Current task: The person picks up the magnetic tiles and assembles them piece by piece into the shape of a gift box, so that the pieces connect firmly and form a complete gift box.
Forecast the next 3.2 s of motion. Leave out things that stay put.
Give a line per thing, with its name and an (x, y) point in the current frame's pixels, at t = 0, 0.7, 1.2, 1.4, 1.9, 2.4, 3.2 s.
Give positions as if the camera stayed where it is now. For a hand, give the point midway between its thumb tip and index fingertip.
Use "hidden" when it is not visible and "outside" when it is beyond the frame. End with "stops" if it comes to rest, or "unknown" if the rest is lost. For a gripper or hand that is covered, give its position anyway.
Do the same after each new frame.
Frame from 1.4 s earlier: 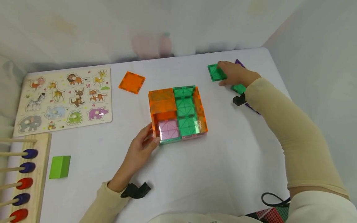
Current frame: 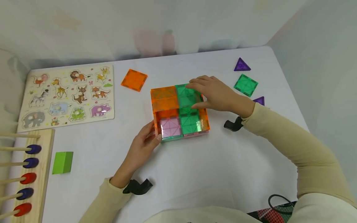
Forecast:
green square magnetic tile: (246, 85) (245, 85) (231, 90) (184, 123) (169, 124) stops
right hand: (185, 98) (241, 86) (224, 96) (181, 125) (167, 128) (167, 128) (129, 78)

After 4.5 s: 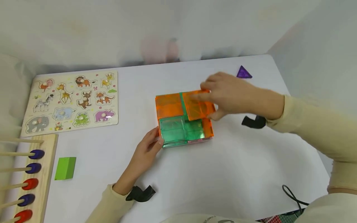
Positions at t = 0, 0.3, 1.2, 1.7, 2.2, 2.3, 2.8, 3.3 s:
orange square magnetic tile: (199, 105) (203, 125) (199, 126) stops
purple triangular magnetic tile: hidden (262, 112) (262, 112) (262, 113) (182, 108) (174, 110) (171, 113) (171, 113)
right hand: (195, 106) (200, 127) (245, 107) (258, 111) (183, 108) (173, 111) (169, 113) unknown

